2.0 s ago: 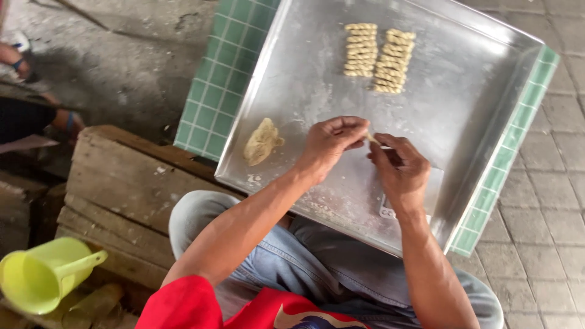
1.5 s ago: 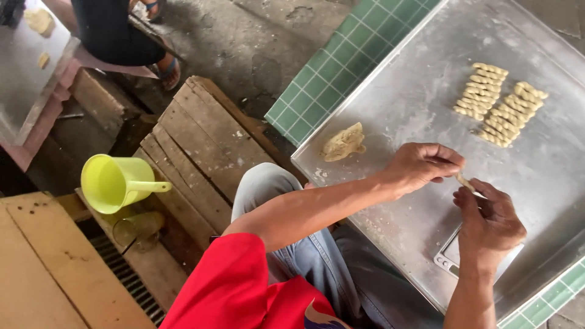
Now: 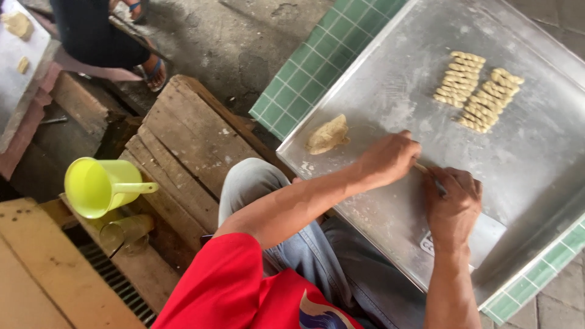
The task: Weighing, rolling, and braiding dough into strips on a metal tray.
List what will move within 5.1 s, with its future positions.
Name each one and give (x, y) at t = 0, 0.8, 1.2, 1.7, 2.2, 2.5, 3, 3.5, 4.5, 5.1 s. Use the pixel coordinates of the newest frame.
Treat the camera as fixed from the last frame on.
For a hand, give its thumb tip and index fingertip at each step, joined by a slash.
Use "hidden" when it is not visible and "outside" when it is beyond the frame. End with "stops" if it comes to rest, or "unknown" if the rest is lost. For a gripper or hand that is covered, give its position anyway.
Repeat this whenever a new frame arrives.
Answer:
twisted dough strip: (421, 167) (429, 154) (451, 109) stops
large dough lump: (327, 135) (327, 135) (327, 135) (327, 135) (327, 135) (335, 129) (344, 142) (413, 160) hidden (347, 125)
small dough piece: hidden hidden hidden hidden hidden hidden hidden hidden (470, 223) (453, 198)
left hand: (409, 154)/(406, 164) (427, 157)/(429, 151) (448, 113)/(451, 107) (442, 108)/(444, 102) (408, 118)/(403, 98) (345, 142)/(334, 116) (342, 148)/(343, 140) (406, 175)/(419, 155) (387, 132)/(399, 114) (426, 178)/(419, 177)
right hand: (430, 175)/(432, 170) (477, 177)/(486, 169) (480, 179)/(489, 171) (481, 180)/(491, 171) (477, 178)/(487, 170) (449, 177)/(456, 167) (397, 182)/(405, 169) (417, 175)/(427, 167) (472, 225)/(479, 222) (453, 210)/(459, 201)

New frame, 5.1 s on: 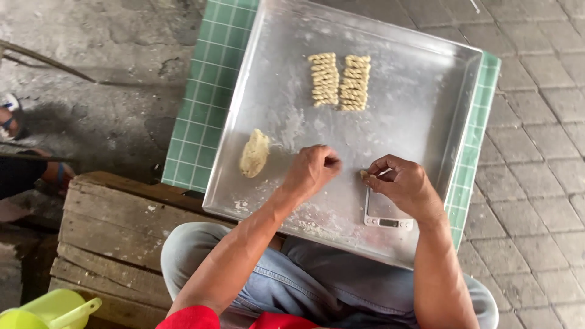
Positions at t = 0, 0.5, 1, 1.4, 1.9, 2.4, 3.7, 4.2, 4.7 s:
small dough piece: (364, 174) (353, 162) (354, 165) (361, 162) (356, 156) (353, 160) (357, 155) (360, 163) hidden
left hand: (339, 167)/(334, 168) (354, 164)/(352, 159) (350, 162)/(354, 157) (349, 161)/(357, 160) (353, 159)/(357, 155) (351, 151)/(353, 159) (353, 157)/(352, 150) (356, 154)/(360, 166) (355, 160)/(358, 165)
right hand: (368, 184)/(370, 174) (354, 168)/(359, 160) (354, 166)/(358, 156) (364, 169)/(365, 159) (355, 161)/(358, 155) (354, 165)/(358, 157) (359, 163)/(363, 154) (350, 169)/(359, 157) (344, 173)/(351, 157)

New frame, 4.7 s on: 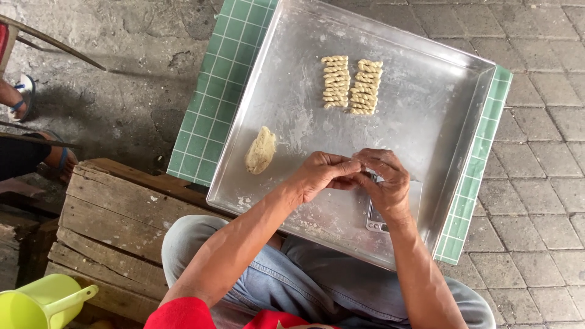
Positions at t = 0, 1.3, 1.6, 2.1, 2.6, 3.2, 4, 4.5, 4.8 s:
left hand: (360, 162)/(363, 167) (352, 173)/(381, 172) (372, 197)/(385, 175) (346, 176)/(368, 193) (333, 147)/(336, 128) (355, 155)/(356, 153) (351, 157)/(353, 156) (355, 159)/(356, 153) (352, 160)/(356, 161)
right hand: (348, 174)/(356, 159) (337, 228)/(347, 158) (355, 210)/(392, 146) (346, 212)/(369, 159) (326, 175)/(337, 160) (356, 164)/(364, 156) (353, 168)/(362, 159) (357, 165)/(364, 157) (358, 165)/(366, 158)

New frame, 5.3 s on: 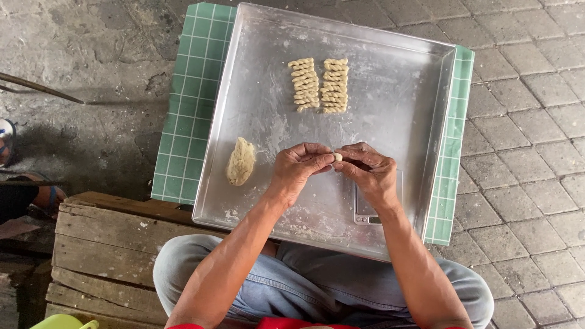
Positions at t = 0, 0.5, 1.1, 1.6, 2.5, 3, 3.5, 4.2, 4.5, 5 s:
left hand: (332, 156)/(330, 151) (331, 152)/(331, 158) (331, 158)/(331, 155) (335, 157)/(339, 159) (349, 184)/(367, 181) (331, 179)/(355, 151) (328, 166)/(349, 148) (254, 124)/(242, 103) (225, 113)/(202, 111) (225, 115)/(195, 108)
right hand: (331, 165)/(335, 153) (331, 167)/(335, 153) (337, 164)/(341, 158) (331, 170)/(339, 149) (360, 201)/(374, 143) (347, 165)/(361, 154) (326, 224)/(336, 169) (308, 190)/(299, 166) (278, 183)/(279, 152) (261, 172)/(265, 137)

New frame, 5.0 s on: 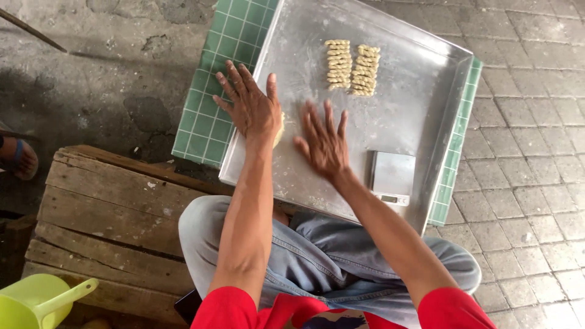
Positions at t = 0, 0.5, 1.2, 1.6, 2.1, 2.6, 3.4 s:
small dough piece: hidden hidden (346, 179) (326, 183) hidden hidden hidden
left hand: (273, 77)/(237, 67) (318, 99)/(313, 77) (341, 132)/(350, 139) (322, 178)/(338, 171) (331, 173)/(319, 152) (355, 110)/(322, 78) (375, 167)/(345, 132)
right hand: (294, 139)/(301, 106) (378, 127)/(360, 104) (454, 142)/(437, 118) (448, 170)/(475, 162) (427, 169)/(456, 165) (428, 168)/(459, 164) (437, 170)/(450, 160)

